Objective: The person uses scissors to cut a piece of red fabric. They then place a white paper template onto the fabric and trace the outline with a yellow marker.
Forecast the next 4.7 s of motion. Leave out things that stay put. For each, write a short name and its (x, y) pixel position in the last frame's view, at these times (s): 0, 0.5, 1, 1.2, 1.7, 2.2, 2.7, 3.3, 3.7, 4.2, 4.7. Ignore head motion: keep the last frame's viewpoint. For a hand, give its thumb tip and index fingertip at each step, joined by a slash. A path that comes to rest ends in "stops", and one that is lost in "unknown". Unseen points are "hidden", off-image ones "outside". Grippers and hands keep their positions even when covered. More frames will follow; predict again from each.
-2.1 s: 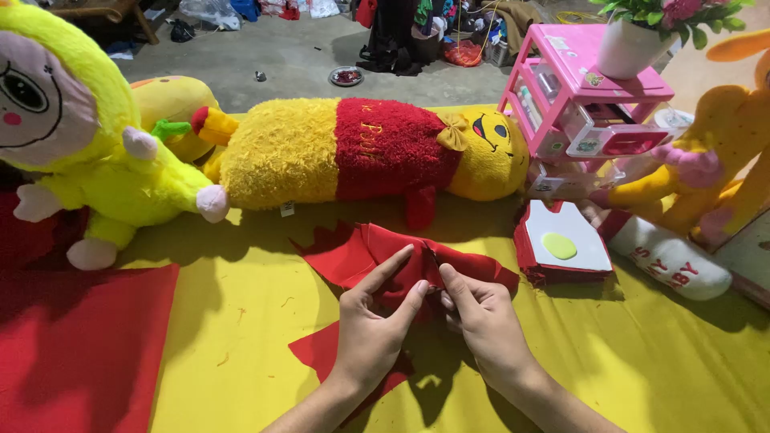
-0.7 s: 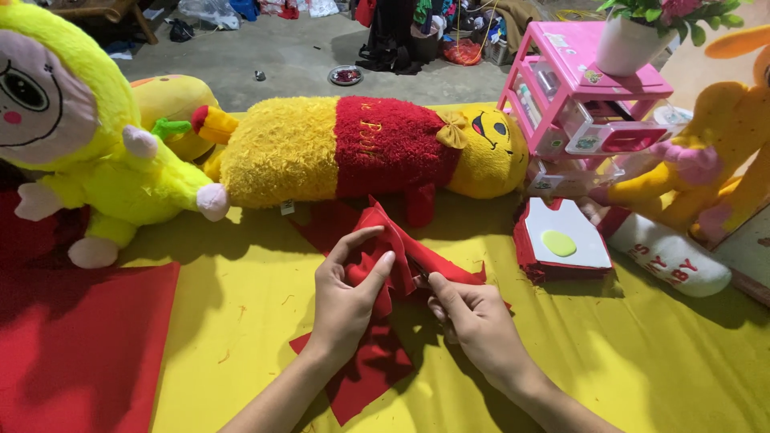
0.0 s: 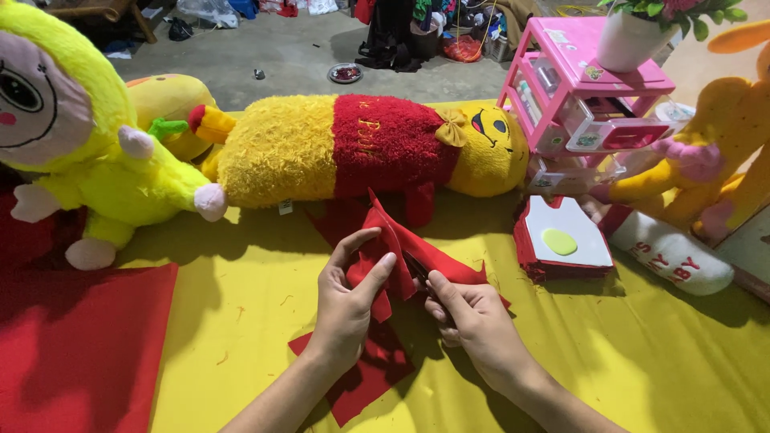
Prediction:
red fabric sheet: (385, 267) (390, 264) (389, 263) (388, 265) (390, 264) (393, 264) (394, 266) (393, 265) (397, 270) (396, 283) (397, 288)
small scissors: (420, 278) (426, 276) (426, 274) (427, 275) (428, 272) stops
left hand: (391, 257)/(379, 232) (403, 264)/(390, 238) (405, 265)/(394, 240) (405, 265)/(392, 239) (411, 271)/(395, 237) (416, 274)/(400, 237) (418, 277)/(399, 231) (420, 279)/(396, 228) (378, 250)/(342, 206) (401, 261)/(359, 218) (403, 264)/(370, 228)
right hand: (432, 275)/(437, 312) (435, 271)/(446, 314) (438, 271)/(444, 314) (436, 272)/(449, 315) (436, 270)/(448, 314) (439, 269)/(452, 313) (441, 268)/(457, 312) stops

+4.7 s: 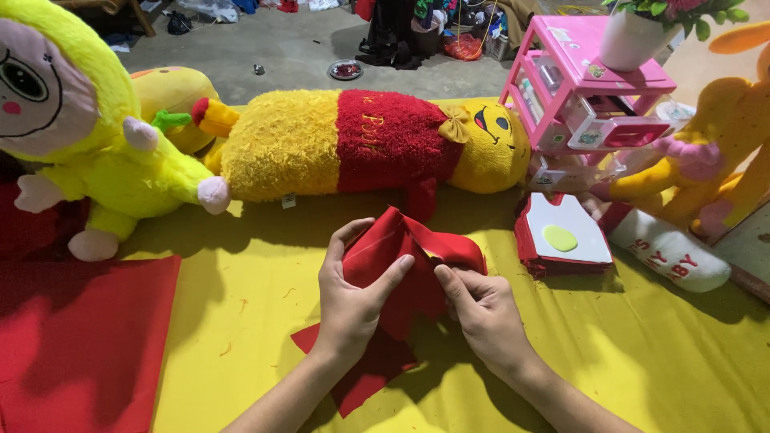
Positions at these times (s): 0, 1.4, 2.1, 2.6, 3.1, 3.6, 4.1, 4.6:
red fabric sheet: (402, 283) (402, 283) (402, 284) (404, 280) (390, 270) (394, 275) (385, 276) (392, 285)
small scissors: (434, 262) (433, 261) (432, 262) (432, 259) (461, 266) (457, 245) (414, 259) (421, 260)
left hand: (408, 260)/(375, 223) (408, 257)/(364, 227) (407, 259)/(368, 238) (411, 252)/(373, 226) (391, 236)/(353, 210) (408, 246)/(382, 222) (383, 238)/(352, 223) (398, 244)/(361, 226)
right hand: (439, 270)/(464, 310) (439, 270)/(459, 310) (438, 272)/(461, 309) (439, 271)/(449, 316) (471, 268)/(461, 317) (428, 253)/(421, 249) (425, 274)/(407, 291) (434, 265)/(426, 297)

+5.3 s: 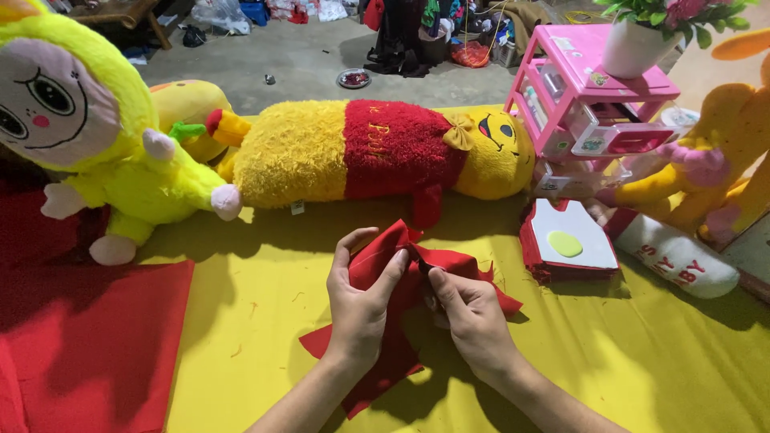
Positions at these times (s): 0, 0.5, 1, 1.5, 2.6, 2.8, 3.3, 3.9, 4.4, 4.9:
red fabric sheet: (402, 291) (402, 292) (403, 290) (404, 290) (377, 300) (376, 307) (379, 309) (379, 311) (381, 314) (381, 319)
left hand: (404, 256)/(377, 234) (404, 252)/(374, 233) (404, 254)/(372, 239) (404, 251)/(371, 239) (396, 267)/(382, 225) (399, 277)/(390, 234) (403, 282)/(396, 233) (402, 284)/(395, 234) (401, 287)/(398, 238) (405, 292)/(402, 241)
right hand: (434, 275)/(441, 313) (434, 274)/(443, 311) (433, 274)/(442, 313) (433, 273)/(450, 309) (442, 257)/(441, 294) (438, 269)/(437, 301) (442, 279)/(423, 290) (443, 279)/(423, 284) (438, 281)/(417, 273) (434, 284)/(412, 279)

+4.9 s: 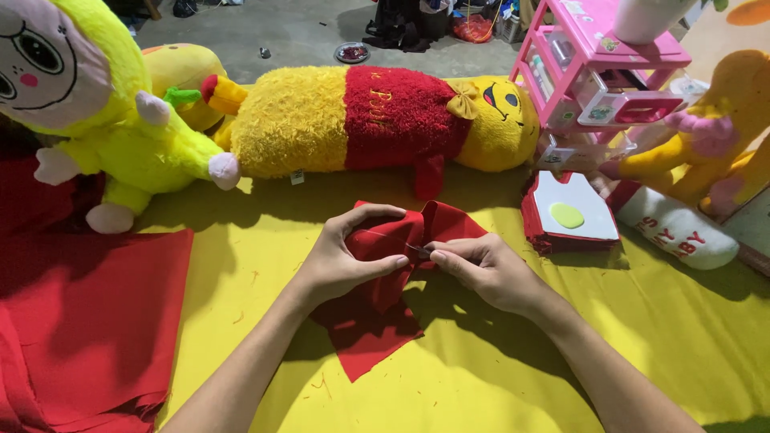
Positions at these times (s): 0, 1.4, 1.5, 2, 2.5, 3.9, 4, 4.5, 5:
red fabric sheet: (383, 289) (387, 290) (385, 290) (387, 292) (389, 293) (398, 257) (400, 258) (398, 263) (399, 265)
left hand: (408, 262)/(404, 212) (411, 264)/(408, 212) (412, 265)/(408, 212) (415, 269)/(412, 214) (418, 272)/(413, 211) (418, 280)/(419, 220) (420, 285)/(423, 223) (419, 288)/(424, 225) (420, 292)/(425, 227)
right hand: (436, 256)/(414, 250) (438, 255)/(415, 251) (440, 254)/(419, 253) (442, 256)/(423, 263) (438, 258)/(423, 270) (431, 260)/(452, 292) (431, 260)/(457, 292) (431, 262)/(461, 292) (429, 261)/(453, 292)

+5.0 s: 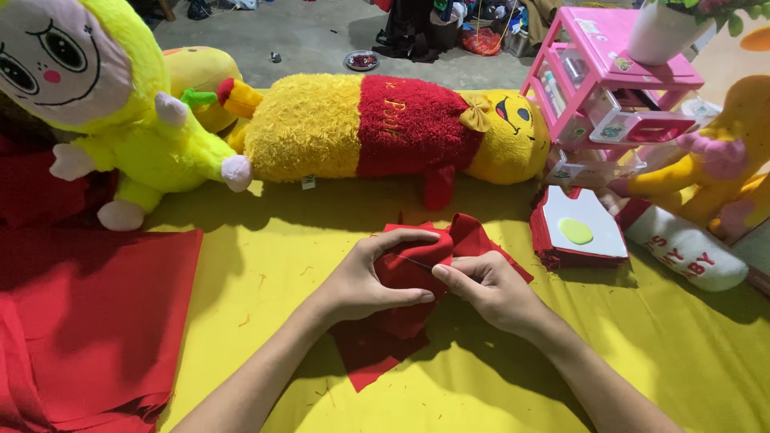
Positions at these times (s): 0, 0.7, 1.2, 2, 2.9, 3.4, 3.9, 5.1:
red fabric sheet: (409, 274) (410, 280) (407, 287) (415, 300) (416, 306) (417, 308) (417, 310) (398, 283)
small scissors: (427, 267) (425, 267) (436, 249) (433, 264) (430, 265) (429, 266) (428, 266) (447, 242)
left hand: (430, 301)/(437, 237) (433, 305)/(442, 240) (414, 253)/(415, 215) (424, 287)/(433, 228) (427, 299)/(437, 234) (429, 304)/(439, 234) (428, 303)/(439, 231) (415, 254)/(394, 183)
right hand: (439, 271)/(461, 303) (436, 275)/(464, 305) (446, 255)/(467, 291) (439, 268)/(472, 301) (435, 269)/(473, 302) (430, 267)/(465, 302) (428, 263)/(452, 299) (459, 247)/(450, 272)

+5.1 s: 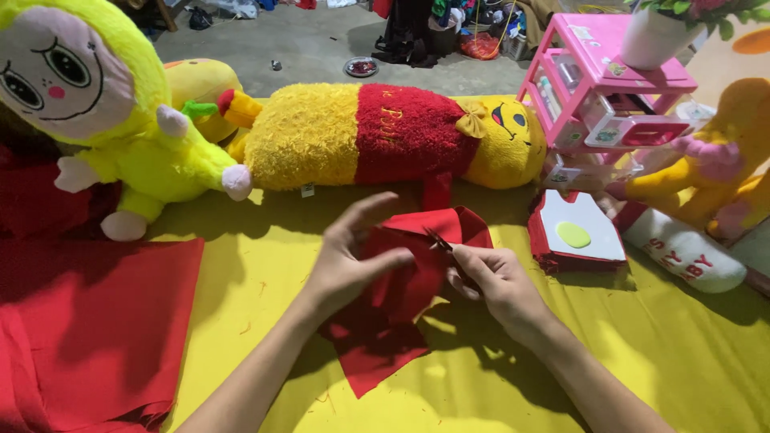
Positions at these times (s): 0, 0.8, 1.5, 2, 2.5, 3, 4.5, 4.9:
red fabric sheet: (397, 289) (464, 256) (464, 256) (464, 256) (464, 256) (464, 256) (464, 256) (435, 290)
small scissors: (445, 247) (444, 314) stops
white paper template with yellow oval: (580, 226) (580, 226) (585, 218) (591, 228) (598, 214) (495, 275) (514, 294) (480, 273)
small red fabric cutout: hidden (504, 274) (585, 298) (585, 298) (585, 298) (566, 296) (593, 220) (599, 224)
left hand: (413, 259)/(392, 190) (493, 291)/(480, 243) (596, 253)/(609, 233) (582, 261)/(594, 222) (568, 213)/(592, 210) (475, 316)/(490, 292) (576, 213)/(567, 204) (443, 255)/(441, 236)
right hand: (457, 252)/(448, 276) (545, 298)/(536, 285) (612, 261)/(608, 226) (615, 256)/(616, 242) (638, 261)/(665, 241) (584, 286)/(596, 288) (616, 211)/(616, 204) (482, 315)/(484, 259)

